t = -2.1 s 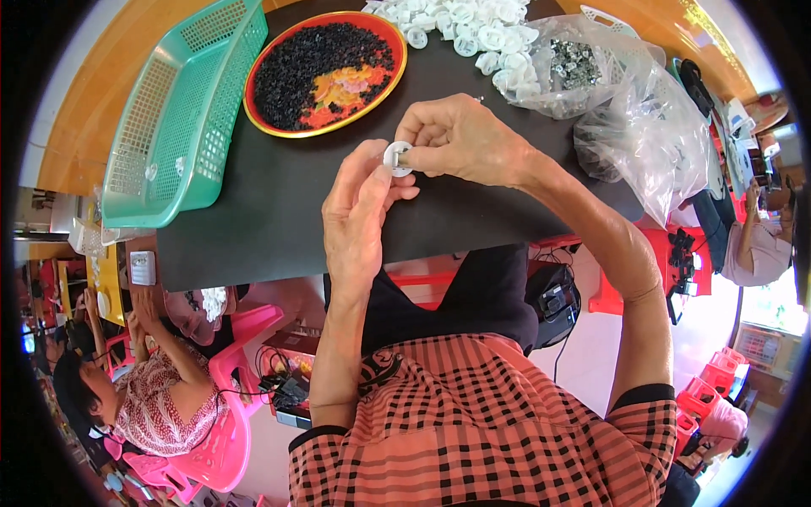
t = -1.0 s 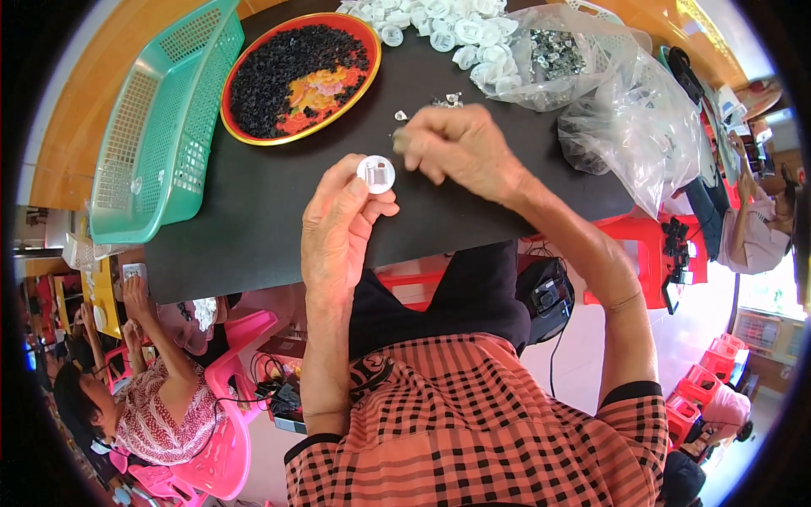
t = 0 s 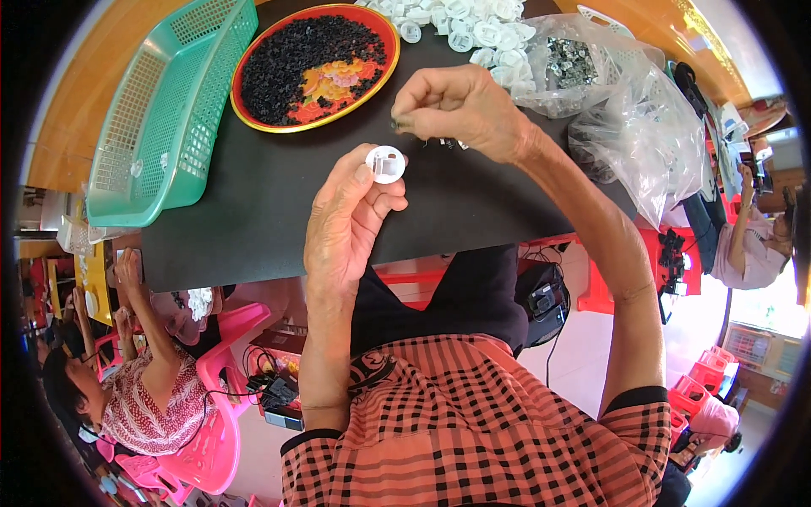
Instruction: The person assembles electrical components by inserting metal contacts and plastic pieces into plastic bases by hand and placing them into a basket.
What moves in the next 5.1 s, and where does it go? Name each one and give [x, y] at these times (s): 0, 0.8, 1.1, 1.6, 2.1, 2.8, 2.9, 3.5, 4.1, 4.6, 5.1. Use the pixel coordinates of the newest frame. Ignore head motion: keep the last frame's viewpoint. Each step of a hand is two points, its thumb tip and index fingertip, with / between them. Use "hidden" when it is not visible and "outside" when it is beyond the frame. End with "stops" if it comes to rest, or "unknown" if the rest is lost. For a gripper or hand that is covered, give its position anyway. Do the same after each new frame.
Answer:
small metal contact: [397, 125] [381, 172] [382, 170] [384, 168] [386, 166] [391, 166] [390, 167] [396, 171] [391, 171] [389, 168] [397, 175]
left hand: [356, 167]/[381, 147] [357, 161]/[391, 152] [357, 163]/[391, 150] [357, 161]/[381, 144] [363, 166]/[387, 146] [366, 166]/[383, 146] [365, 166]/[382, 144] [367, 167]/[388, 147] [363, 162]/[391, 149] [360, 162]/[392, 147] [382, 172]/[401, 150]
right hand: [406, 126]/[401, 123] [397, 169]/[387, 165] [407, 176]/[391, 170] [401, 176]/[390, 167] [410, 175]/[401, 169] [410, 173]/[412, 166] [410, 172]/[412, 167] [408, 173]/[416, 165] [408, 178]/[409, 166] [408, 181]/[404, 170] [407, 174]/[400, 161]

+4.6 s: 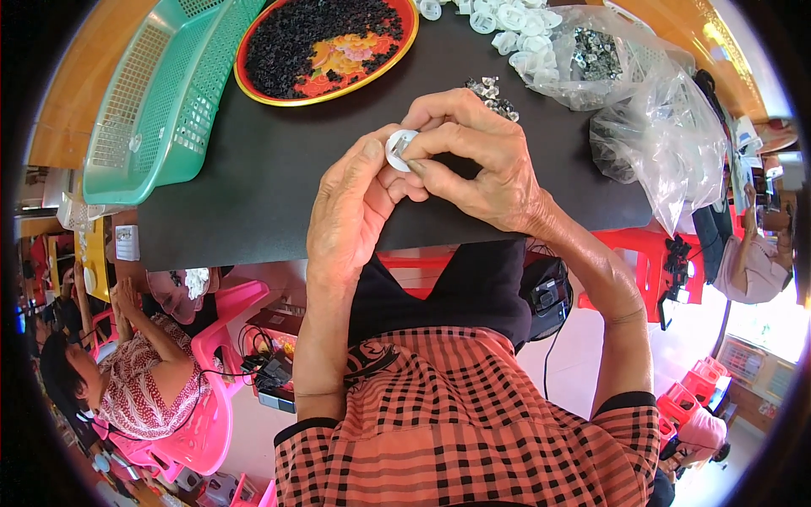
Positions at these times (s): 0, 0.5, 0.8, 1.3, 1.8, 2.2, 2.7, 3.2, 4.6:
round white plastic base: [402, 150] [404, 153] [403, 152] [410, 155] [414, 155] [410, 156] [412, 157] [412, 156] [418, 152]
small metal contact: [400, 150] [409, 158] [405, 154] [408, 157] [416, 159] [409, 156] [408, 154] [412, 154] [418, 155]
left hand: [369, 142]/[405, 128] [392, 154]/[414, 132] [390, 156]/[408, 130] [402, 163]/[420, 135] [407, 165]/[422, 132] [411, 162]/[422, 135] [405, 159]/[425, 138] [410, 155]/[432, 143] [414, 151]/[433, 144]
right hand: [420, 166]/[416, 153] [420, 158]/[413, 143] [420, 153]/[417, 139] [429, 153]/[424, 143] [431, 151]/[420, 141] [430, 158]/[422, 144] [432, 164]/[438, 153] [433, 163]/[442, 152] [437, 155]/[439, 146]

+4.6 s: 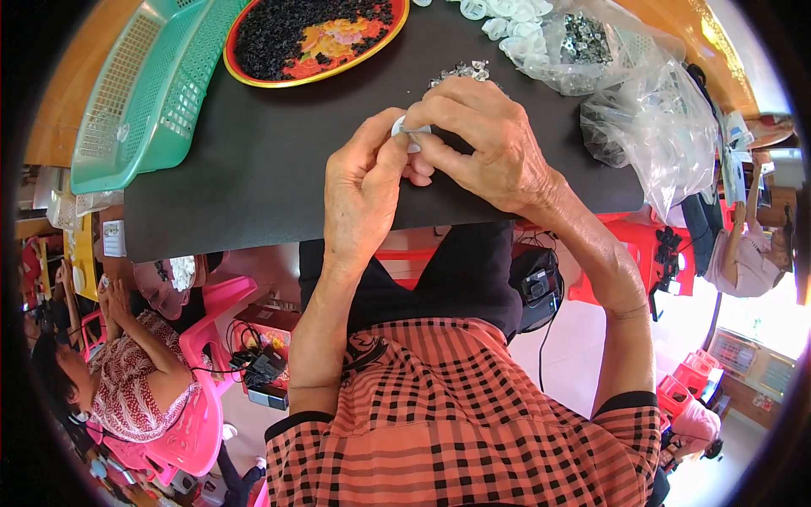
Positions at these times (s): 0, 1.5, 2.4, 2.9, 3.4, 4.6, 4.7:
right hand: [427, 135]/[429, 125] [432, 140]/[433, 131] [425, 160]/[432, 143] [430, 160]/[427, 139] [433, 156]/[430, 136] [437, 142]/[423, 130] [437, 141]/[421, 129]

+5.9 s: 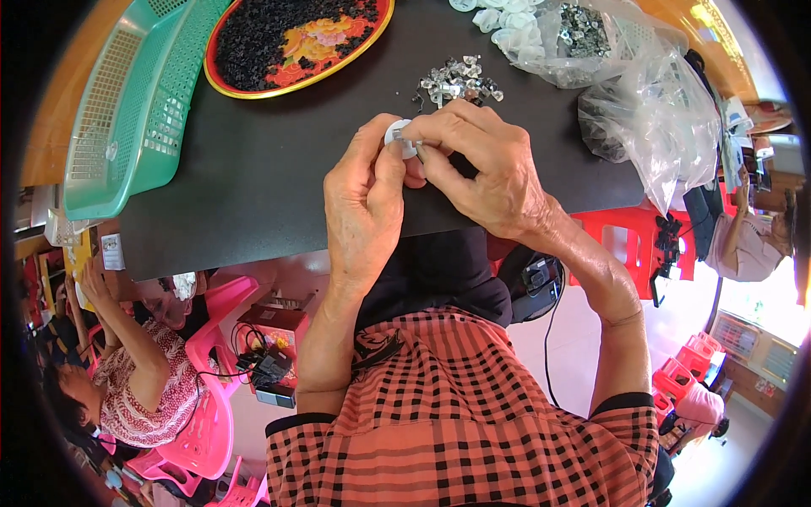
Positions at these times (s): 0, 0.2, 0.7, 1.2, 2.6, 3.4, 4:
left hand: [398, 140]/[412, 127] [395, 141]/[409, 128] [389, 134]/[401, 115] [369, 146]/[415, 127] [395, 147]/[411, 123] [392, 139]/[414, 129] [393, 138]/[418, 127]
right hand: [432, 148]/[418, 135] [430, 146]/[414, 134] [416, 158]/[403, 113] [408, 168]/[400, 118] [422, 170]/[418, 140] [422, 160]/[423, 142] [433, 155]/[428, 142]

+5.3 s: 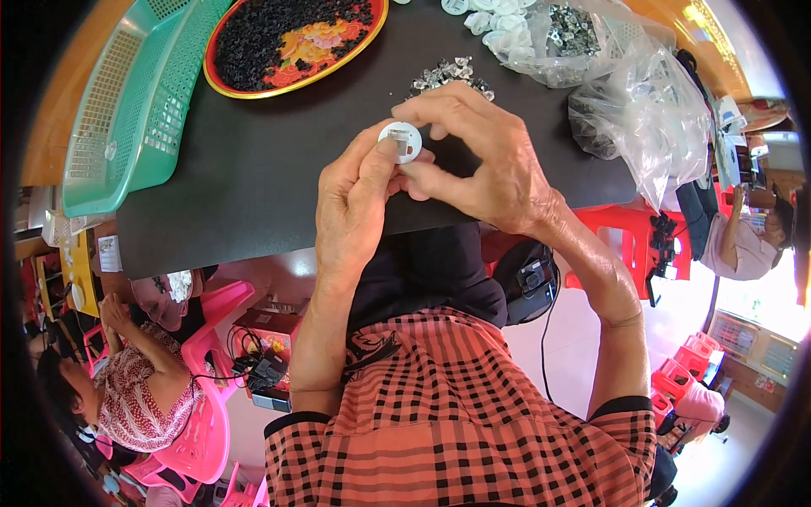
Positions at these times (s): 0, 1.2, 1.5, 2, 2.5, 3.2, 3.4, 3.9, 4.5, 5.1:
small metal contact: [399, 143] [397, 143] [398, 142] [399, 141] [388, 132] stops
left hand: [385, 140]/[412, 128] [370, 139]/[412, 131] [371, 138]/[404, 124] [378, 138]/[397, 116] [370, 134]/[388, 113] [366, 134]/[392, 115] [371, 133]/[390, 112] [357, 134]/[390, 117] [363, 135]/[387, 113] [377, 133]/[398, 113]
right hand: [419, 160]/[409, 117] [424, 155]/[417, 127] [425, 157]/[410, 127] [418, 158]/[410, 131] [412, 165]/[403, 135] [423, 150]/[410, 129] [422, 147]/[408, 129] [431, 148]/[420, 124] [412, 153]/[401, 132] [420, 153]/[403, 133]

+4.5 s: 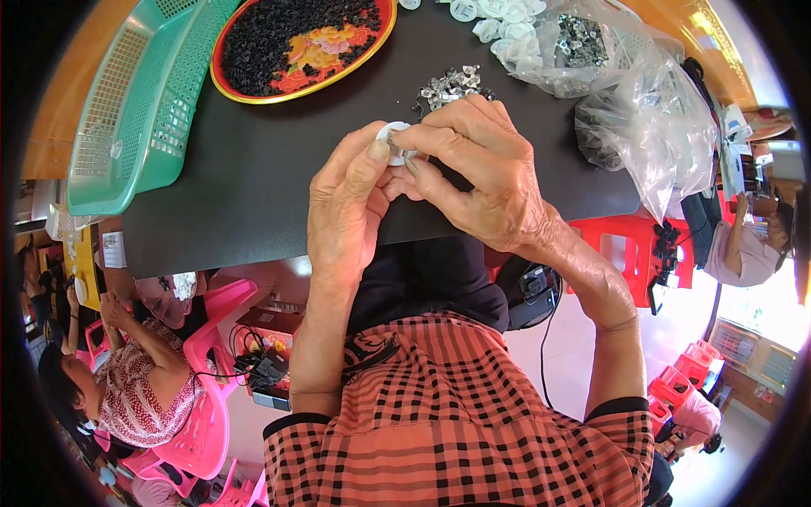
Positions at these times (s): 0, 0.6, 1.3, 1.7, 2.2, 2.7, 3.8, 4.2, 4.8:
left hand: [370, 145]/[394, 122] [383, 143]/[404, 123] [379, 145]/[399, 119] [383, 148]/[396, 122] [382, 145]/[398, 120] [393, 148]/[404, 125] [358, 144]/[404, 133] [364, 151]/[403, 134] [371, 157]/[408, 135]
right hand: [418, 163]/[408, 144] [426, 164]/[410, 144] [429, 165]/[416, 145] [422, 167]/[408, 142] [428, 157]/[423, 144] [433, 160]/[428, 149] [404, 170]/[388, 129] [385, 97]/[374, 65] [328, 26]/[319, 26]

